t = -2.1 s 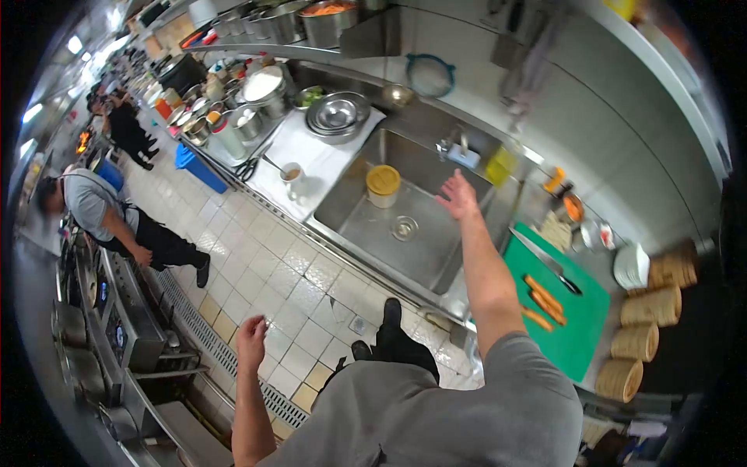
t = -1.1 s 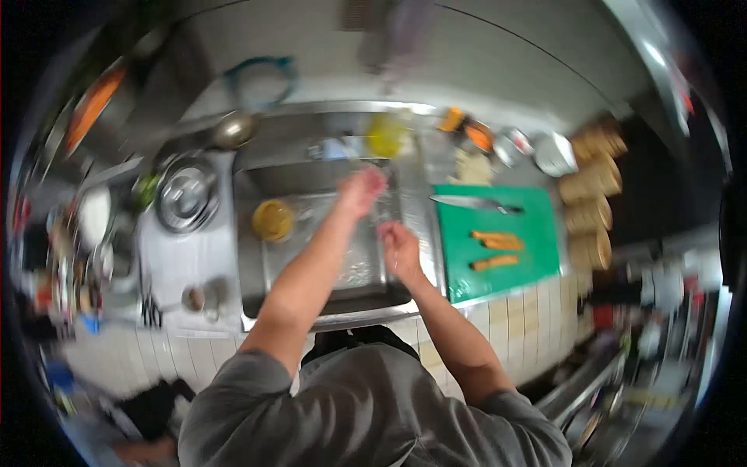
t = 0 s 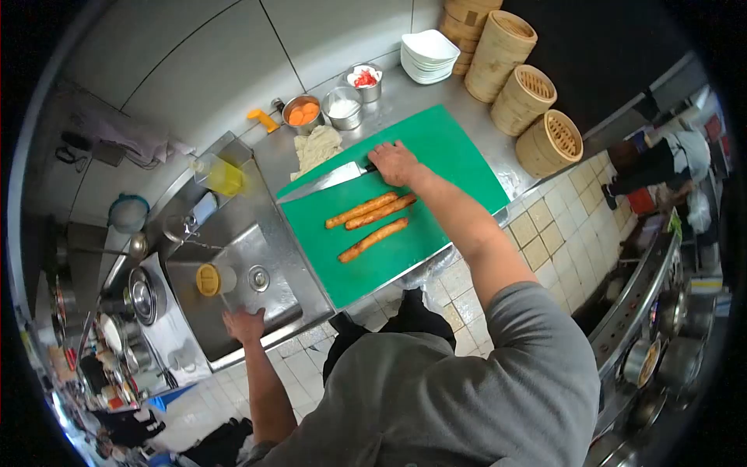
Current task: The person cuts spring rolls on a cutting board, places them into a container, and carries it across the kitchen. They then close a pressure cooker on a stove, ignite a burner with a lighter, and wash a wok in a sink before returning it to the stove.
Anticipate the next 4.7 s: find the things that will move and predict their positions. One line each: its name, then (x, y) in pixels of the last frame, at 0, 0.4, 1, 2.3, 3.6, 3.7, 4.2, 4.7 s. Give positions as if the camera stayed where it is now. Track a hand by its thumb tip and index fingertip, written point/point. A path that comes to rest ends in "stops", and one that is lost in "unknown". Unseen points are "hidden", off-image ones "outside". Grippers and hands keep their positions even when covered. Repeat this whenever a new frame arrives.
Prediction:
black-handled chef's knife: (338, 176) (452, 198) (411, 226) (373, 233) (388, 220) (382, 219) (356, 243) (378, 215)
left hand: (257, 304)/(240, 291) (362, 260)/(336, 225) (369, 246)/(354, 213) (390, 175)/(382, 146) unknown
right hand: (387, 161)/(374, 154) (466, 228)/(468, 224) (432, 258)/(436, 250) (390, 262)/(391, 255) (406, 242)/(408, 240) (401, 248)/(402, 245) (366, 264)/(371, 261) (394, 260)/(398, 251)

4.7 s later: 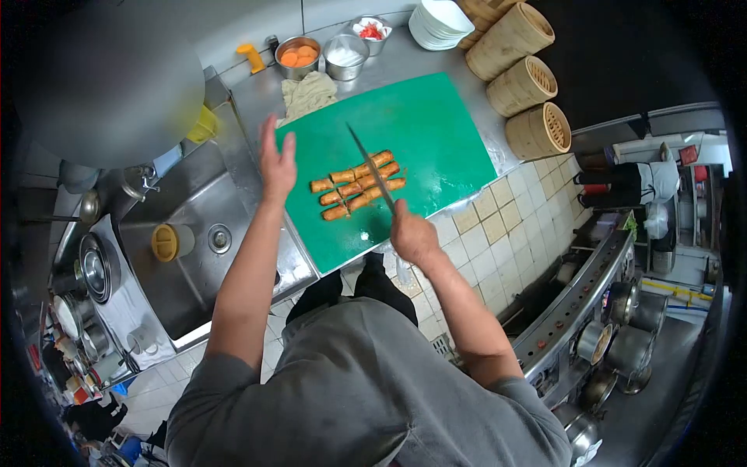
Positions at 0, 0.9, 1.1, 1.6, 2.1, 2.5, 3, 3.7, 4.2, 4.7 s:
black-handled chef's knife: (376, 174) (331, 125) (335, 114) stops
fried spring rolls: (357, 186) (357, 186) (357, 186) (357, 186) (357, 186) (361, 184) (362, 185) (438, 144) (433, 145) (366, 184)
white square dish: (447, 16) (447, 16) (447, 16) (470, 49) (442, 131) stops
left hand: (293, 134)/(276, 114) (282, 298)/(255, 291) (294, 348)/(268, 348) (315, 308)/(279, 298) (348, 219)/(334, 172) (340, 209)/(328, 175) (331, 199)/(312, 176) (438, 152)/(435, 118) (438, 154)/(432, 126) (366, 206)/(359, 188)
right hand: (398, 223)/(400, 214) (366, 126)/(349, 115) (389, 61)/(391, 62) (504, 58)/(499, 55) (458, 162)/(458, 152) (398, 179)/(381, 149) (423, 181)/(420, 159) (458, 148)/(445, 120) (455, 150)/(443, 123) (398, 194)/(389, 180)

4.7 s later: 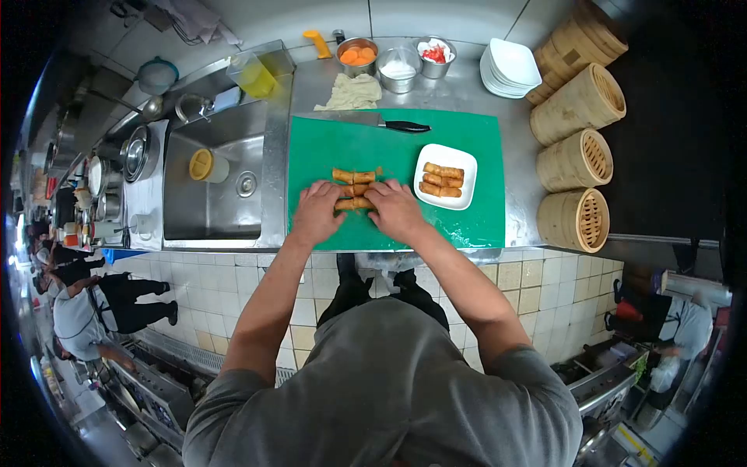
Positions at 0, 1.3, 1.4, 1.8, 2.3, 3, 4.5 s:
black-handled chef's knife: (369, 119) (369, 119) (369, 119) (369, 119) (369, 119) (367, 122) (412, 225)
fried spring rolls: (355, 190) (436, 181) (448, 182) (427, 181) (451, 181) (376, 227) (165, 337)
white square dish: (445, 176) (445, 176) (445, 176) (445, 176) (445, 176) (376, 224) (164, 336)
left hand: (341, 208)/(340, 189) (353, 184)/(350, 166) (335, 183)/(335, 164) (361, 188)/(360, 173) (413, 186)/(404, 168) (353, 241)/(353, 231) (170, 349)/(173, 345)
right hand: (374, 211)/(370, 194) (429, 194)/(433, 177) (391, 189)/(392, 178) (430, 190)/(432, 175) (498, 197)/(500, 183) (397, 137)/(380, 118) (404, 253)/(396, 264)

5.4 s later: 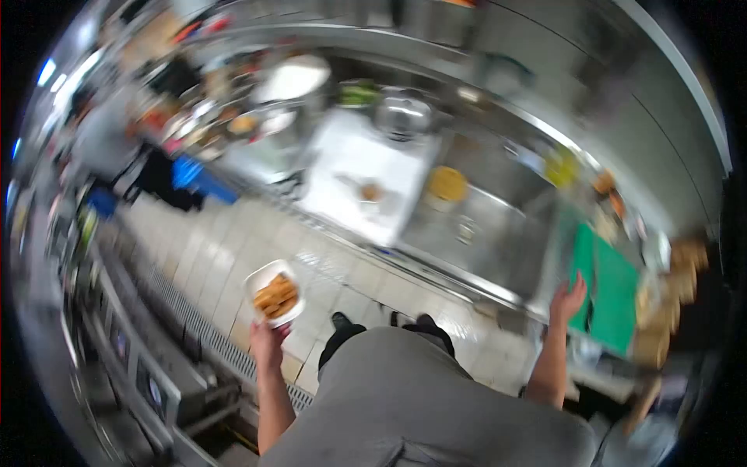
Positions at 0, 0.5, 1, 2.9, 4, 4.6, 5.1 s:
fried spring rolls: (275, 297) (182, 250) (164, 188) (139, 115) hidden hidden hidden
white square dish: (274, 293) (181, 249) (164, 187) (139, 115) hidden hidden hidden
left hand: (264, 314)/(266, 310) (180, 271)/(185, 264) (160, 206)/(165, 203) (147, 123)/(146, 125) (218, 206)/(219, 204) (338, 279)/(343, 272) (396, 356)/(398, 351)
right hand: (571, 279)/(581, 268) (503, 212)/(505, 220) (351, 52)/(361, 39) (179, 238)/(189, 250) (262, 341)/(259, 342) (234, 380)/(231, 379) (280, 442)/(279, 441)

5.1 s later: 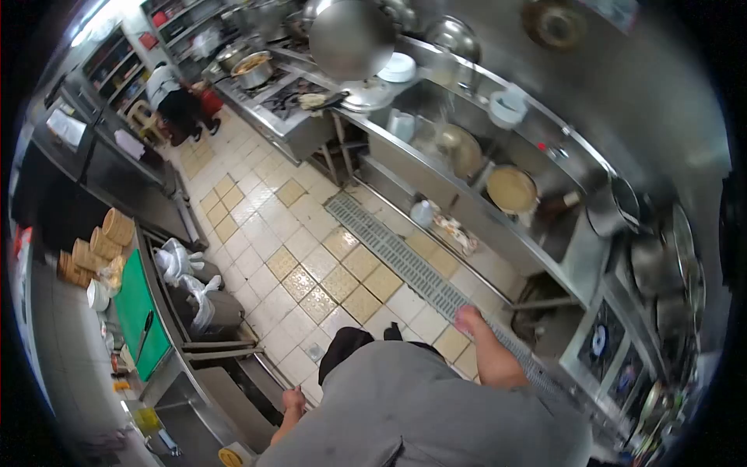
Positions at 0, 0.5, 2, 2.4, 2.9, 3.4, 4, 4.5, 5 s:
pressure cooker lid: (365, 95) (365, 95) (365, 95) (365, 95) (365, 95) (361, 83) (274, 71) (242, 49) (245, 55)
left hand: (299, 385)/(297, 387) (297, 203)/(299, 209) (224, 236)/(229, 243) (255, 277)/(255, 281) (185, 136)/(186, 138) (189, 111)/(190, 114) (221, 76)/(226, 76) (220, 79)/(222, 82) (224, 73)/(221, 77)
right hand: (456, 313)/(457, 314) (446, 125)/(444, 124) (468, 83)/(463, 81) (361, 95)/(356, 100) (325, 97)/(325, 101) (321, 98)/(323, 101) (237, 87)/(240, 89) (209, 63)/(211, 63) (212, 71)/(214, 71)

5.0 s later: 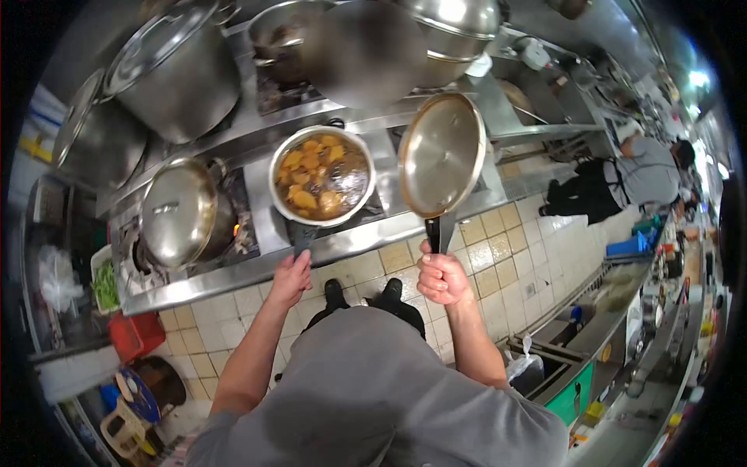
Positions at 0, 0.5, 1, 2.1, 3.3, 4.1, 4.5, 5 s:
pressure cooker lid: (442, 155) (334, 154) (320, 170) stops
pressure cooker pot: (322, 176) (297, 196) (311, 216) (303, 215) stops
left hand: (307, 249)/(307, 261) (308, 247)/(312, 259) (305, 246)/(314, 258) (310, 238)/(328, 248) (314, 238)/(316, 247) (308, 233)/(327, 242) stops
right hand: (428, 256)/(431, 251) (347, 242)/(355, 239) (339, 249)/(348, 244) (338, 237)/(348, 239) (339, 236)/(343, 252) (335, 237)/(347, 228) (337, 239)/(343, 229) (336, 237)/(358, 225)

